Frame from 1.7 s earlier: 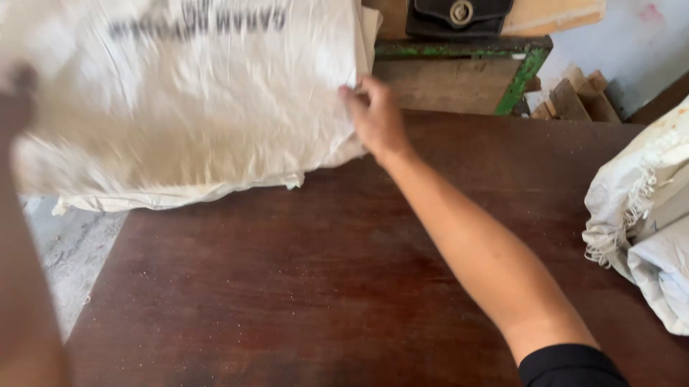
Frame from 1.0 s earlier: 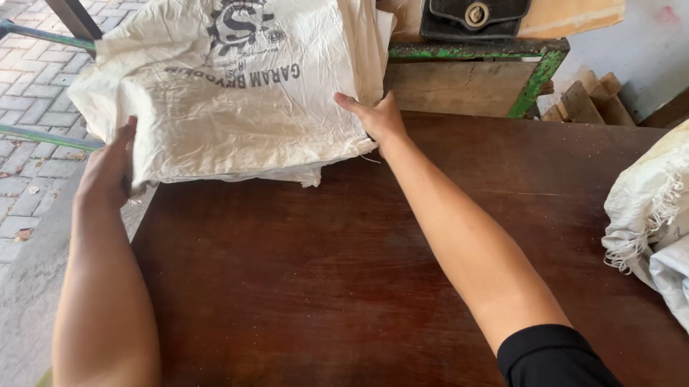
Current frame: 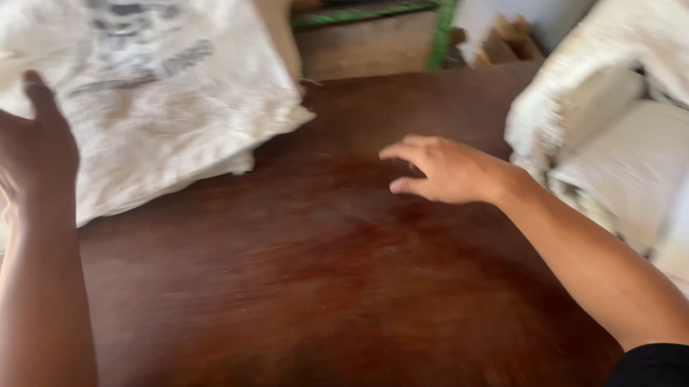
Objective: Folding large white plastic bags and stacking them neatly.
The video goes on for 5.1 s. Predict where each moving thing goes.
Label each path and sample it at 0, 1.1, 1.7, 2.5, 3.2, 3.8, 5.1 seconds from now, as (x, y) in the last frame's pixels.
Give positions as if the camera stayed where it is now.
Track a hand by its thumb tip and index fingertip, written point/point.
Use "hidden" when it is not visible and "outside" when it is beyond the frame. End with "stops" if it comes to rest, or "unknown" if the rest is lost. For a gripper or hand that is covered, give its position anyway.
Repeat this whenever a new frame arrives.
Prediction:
white and olive Kebomas woven sack: hidden outside (605, 223) (385, 215) (381, 204) (386, 197) (369, 202)
left hand: (43, 99)/(27, 111) (627, 230)/(629, 194) (548, 187)/(525, 168) (386, 236)/(386, 208) (331, 221)/(304, 211) (325, 204)/(297, 214) (283, 163)/(275, 170)
right hand: (394, 187)/(388, 150) (656, 244)/outside (562, 305)/(569, 259) (403, 277)/(391, 207) (443, 226)/(432, 185) (453, 205)/(447, 164) (491, 145)/(491, 140)

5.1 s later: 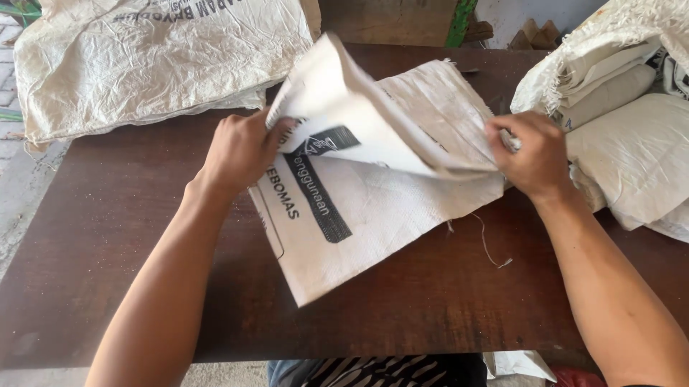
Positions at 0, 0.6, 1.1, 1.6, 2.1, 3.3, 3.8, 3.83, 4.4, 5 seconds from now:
white and olive Kebomas woven sack: (366, 172) (326, 146) (322, 145) (331, 144) (318, 167) stops
left hand: (288, 123)/(280, 131) (201, 87)/(189, 84) (278, 117)/(262, 77) (308, 145)/(291, 111) (355, 189)/(387, 145) (351, 189)/(348, 150) (351, 191)/(348, 152) stops
right hand: (489, 130)/(490, 127) (466, 129)/(486, 92) (445, 149)/(469, 110) (460, 137)/(460, 112) (382, 213)/(372, 196) (442, 172)/(448, 138) (444, 163)/(449, 139) stops

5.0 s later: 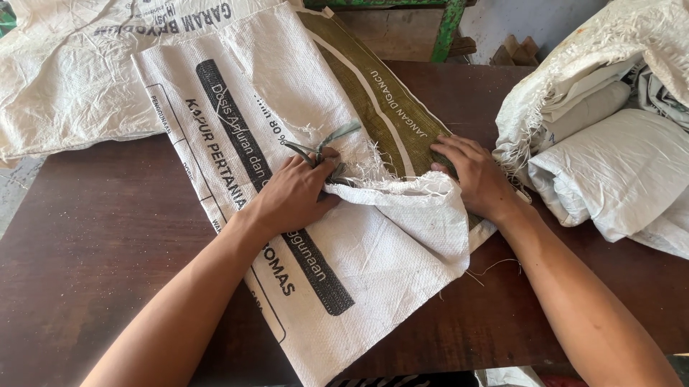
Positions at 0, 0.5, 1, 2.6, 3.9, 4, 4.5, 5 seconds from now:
white and olive Kebomas woven sack: (310, 177) (309, 177) (309, 177) (259, 221) (228, 217) (228, 218) (233, 218) (221, 214)
left hand: (339, 199)/(333, 163) (339, 199)/(333, 166) (338, 199)/(333, 163) (39, 315)/(29, 281) outside outside (156, 99)/(149, 70) (162, 91)/(131, 64)
right hand: (429, 171)/(435, 147) (428, 172)/(434, 147) (428, 172)/(434, 147) (428, 170)/(432, 151) (425, 171)/(427, 153) (425, 171)/(428, 154) (429, 175)/(435, 150) (437, 172)/(462, 141)

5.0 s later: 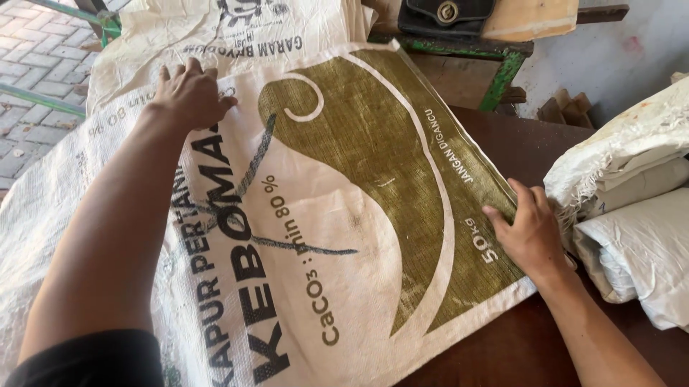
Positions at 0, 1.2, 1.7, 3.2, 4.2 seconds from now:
white and olive Kebomas woven sack: (269, 220) (201, 108) (239, 108) (231, 86) (231, 93)
left hand: (235, 101)/(213, 75) outside (103, 90)/(97, 111) (64, 24)/outside (104, 101)/(80, 103)
right hand: (485, 210)/(515, 182) outside (362, 117)/(385, 113) (371, 11)/(369, 0) (356, 78)/(360, 81)

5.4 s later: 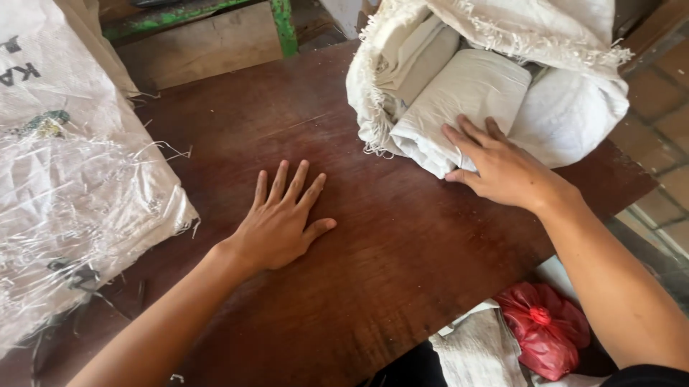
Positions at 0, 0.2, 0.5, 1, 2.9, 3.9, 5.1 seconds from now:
white woven salt sack with gear logo: (463, 108) (470, 103) (506, 110) (454, 122) (30, 149) (188, 209) (177, 199)
left hand: (333, 224)/(320, 174) (335, 219)/(321, 172) (377, 216)/(362, 154) (376, 143)/(381, 96) outside (238, 275)/(207, 217) (211, 240)/(201, 218)
right hand: (447, 178)/(445, 123) (483, 134)/(467, 118) (580, 92)/(560, 75) (528, 172)/(533, 115) (413, 206)/(419, 200) (285, 198)/(278, 176) (280, 231)/(245, 222)

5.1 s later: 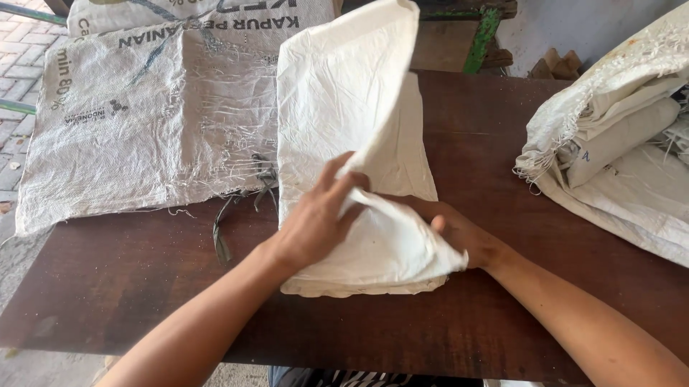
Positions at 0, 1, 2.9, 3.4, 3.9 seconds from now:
white woven salt sack with gear logo: (355, 161) (331, 165) hidden (335, 98) (317, 97)
left hand: (365, 206)/(368, 185) (192, 123)/(182, 117) (223, 135)/(223, 131) (163, 10)/outside (177, 5)/(150, 14)
right hand: (431, 226)/(386, 204) (434, 221)/(438, 193) unknown

